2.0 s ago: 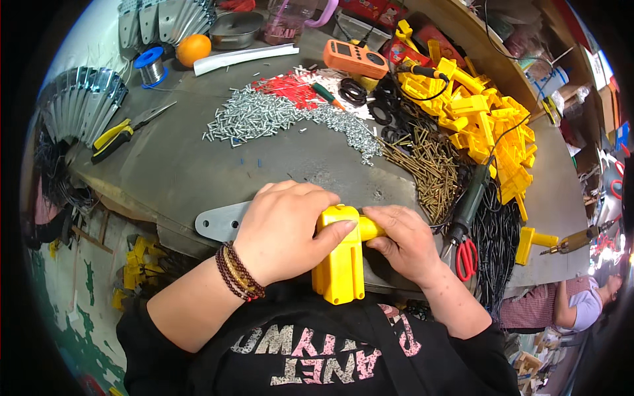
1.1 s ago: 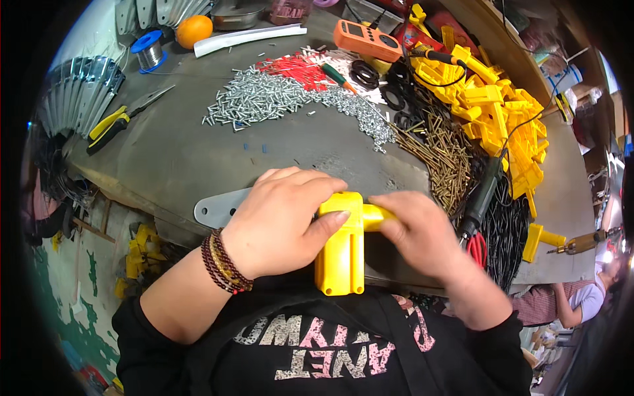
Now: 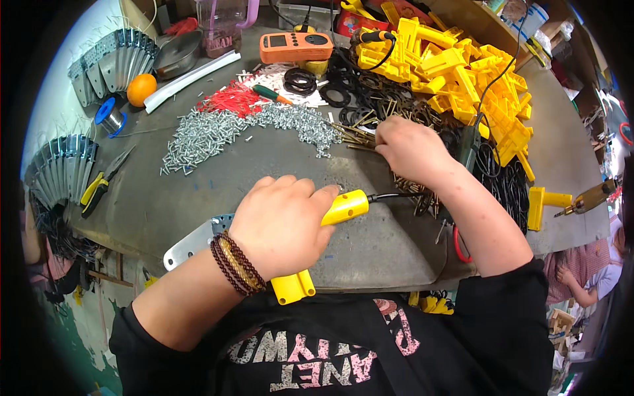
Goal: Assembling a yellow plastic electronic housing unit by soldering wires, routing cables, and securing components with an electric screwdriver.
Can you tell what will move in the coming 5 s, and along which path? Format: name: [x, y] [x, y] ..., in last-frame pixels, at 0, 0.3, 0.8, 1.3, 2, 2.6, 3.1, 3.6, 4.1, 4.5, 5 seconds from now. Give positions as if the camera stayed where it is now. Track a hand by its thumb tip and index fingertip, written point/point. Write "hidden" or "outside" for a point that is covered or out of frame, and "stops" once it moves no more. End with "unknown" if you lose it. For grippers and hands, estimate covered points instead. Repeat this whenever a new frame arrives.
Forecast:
yellow housing unit with metal heating plate: [294, 277] [283, 244] [279, 243] [277, 261] [261, 238] stops
left hand: [324, 230]/[326, 190] [321, 190]/[319, 170] [307, 186]/[312, 173] [315, 203]/[324, 194] [211, 159]/[208, 153] [277, 304]/[275, 296] [226, 205]/[214, 186] [223, 157]/[216, 149] [195, 170]/[196, 160] [258, 202]/[255, 194] [265, 209]/[261, 203]
right hand: [380, 149]/[383, 141] [336, 195]/[335, 182] [328, 244]/[322, 236] [319, 241]/[311, 237] [257, 149]/[259, 140] [261, 135]/[263, 127] [251, 141]/[254, 131] [248, 149]/[249, 141] [241, 182]/[241, 171] [312, 268]/[303, 256] [316, 300]/[307, 291]

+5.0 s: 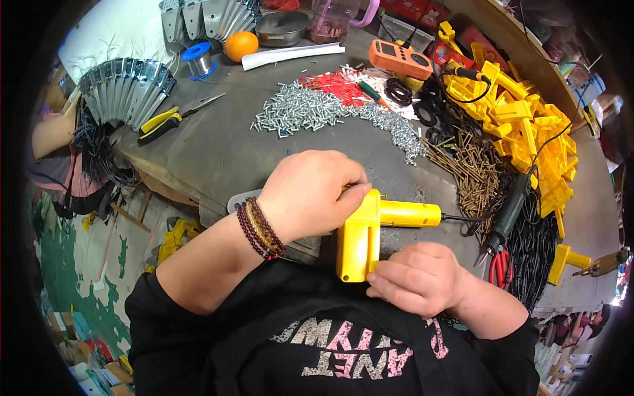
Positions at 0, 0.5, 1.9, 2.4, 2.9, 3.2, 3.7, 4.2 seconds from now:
white strip of green stickers: [293, 52] [293, 52] [293, 52] [295, 54] [342, 96] [355, 201] [301, 199] [285, 212]
left hand: [359, 191]/[354, 185] [319, 128]/[313, 124] [440, 203]/[416, 180] [264, 66]/[265, 58] [269, 65]/[285, 56] [271, 150]/[291, 138] [370, 270]/[369, 181] [371, 232]/[365, 220]
right hand: [378, 287]/[379, 276] [343, 129]/[349, 125] unknown

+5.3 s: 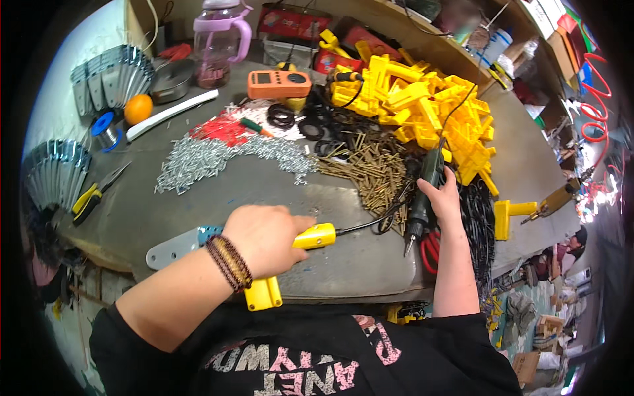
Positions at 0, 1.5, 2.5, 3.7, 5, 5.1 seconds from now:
yellow housing unit with metal heating plate: [263, 285] [254, 245] [292, 263] [259, 211] [302, 263] [301, 267]
dark electric screwdriver: [425, 193] [422, 152] [428, 219] [360, 233] [328, 142] [329, 152]
left hand: [307, 261]/[310, 230] [322, 250]/[320, 217] [312, 213]/[303, 194] [313, 204]/[303, 203] [290, 240]/[272, 240] [291, 241]/[275, 240]
right hand: [422, 180]/[445, 169] [393, 178]/[373, 132] [389, 320]/[363, 242] [303, 327]/[272, 274] [288, 192]/[277, 149] [316, 216]/[277, 172]

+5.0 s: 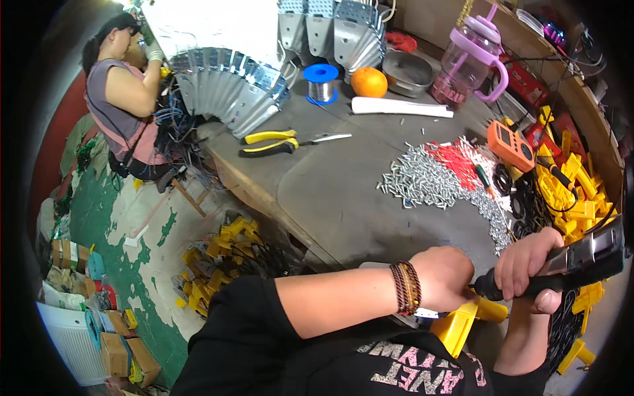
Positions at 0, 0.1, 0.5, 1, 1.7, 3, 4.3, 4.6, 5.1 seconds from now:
yellow housing unit with metal heating plate: [456, 317] [453, 320] [443, 306] [433, 305] [433, 306] [439, 296] [444, 298] stops
dark electric screwdriver: [560, 265] [558, 275] [559, 296] [528, 327] [524, 330] stops
left hand: [468, 300]/[451, 289] [469, 301]/[453, 291] [421, 314]/[457, 280] [422, 311]/[455, 277] [422, 312]/[453, 277] [482, 251]/[483, 247] [432, 310]/[436, 304] [434, 309]/[435, 304] [428, 308]/[437, 293]
right hand: [540, 303]/[536, 253] [543, 326]/[534, 276] [590, 306]/[579, 277] [551, 335]/[557, 310] [542, 342]/[548, 315] [541, 343]/[545, 310] [540, 346]/[548, 316] [539, 345]/[547, 315] [540, 344]/[549, 310]

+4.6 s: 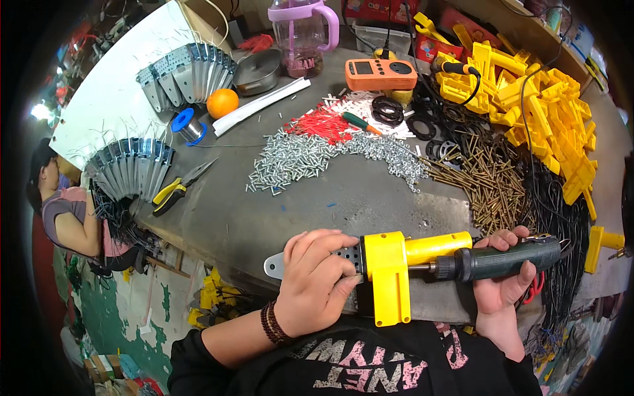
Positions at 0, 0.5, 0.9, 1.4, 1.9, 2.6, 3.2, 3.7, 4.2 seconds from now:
yellow and black needle-nose pliers: [180, 186] [180, 186] [180, 186] [180, 186] [180, 186] [180, 186] [155, 170] [286, 209] [316, 185]
left hand: [352, 280]/[345, 276] [343, 282]/[339, 264] [342, 270]/[339, 265] [346, 283]/[342, 275] [350, 287]/[343, 276] [210, 222]/[197, 209] [162, 153]/[162, 146] [331, 202]/[303, 136] [362, 194]/[321, 124]
right hand: [527, 271]/[525, 229] [529, 270]/[525, 222] [529, 273]/[525, 224] [528, 275]/[523, 231] [526, 285]/[523, 245] [527, 280]/[525, 232] [525, 275]/[521, 228] [525, 276]/[522, 230] [524, 276]/[520, 235]

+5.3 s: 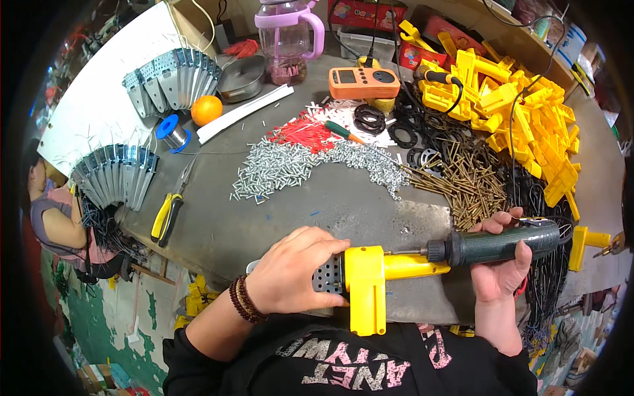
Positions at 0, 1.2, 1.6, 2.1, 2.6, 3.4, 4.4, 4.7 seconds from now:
dark electric screwdriver: [497, 245] [486, 239] [482, 236] stops
left hand: [337, 299]/[347, 244] [340, 290]/[347, 252] [340, 290]/[349, 250] [338, 297]/[355, 256] [360, 199]/[359, 189] [324, 254]/[324, 247] [319, 247]/[315, 237] [326, 248]/[321, 241]
right hand: [521, 248]/[519, 208] [513, 248]/[509, 220] [509, 245]/[504, 216] [504, 240]/[494, 207] [504, 244]/[495, 197] [508, 245]/[502, 200] stops

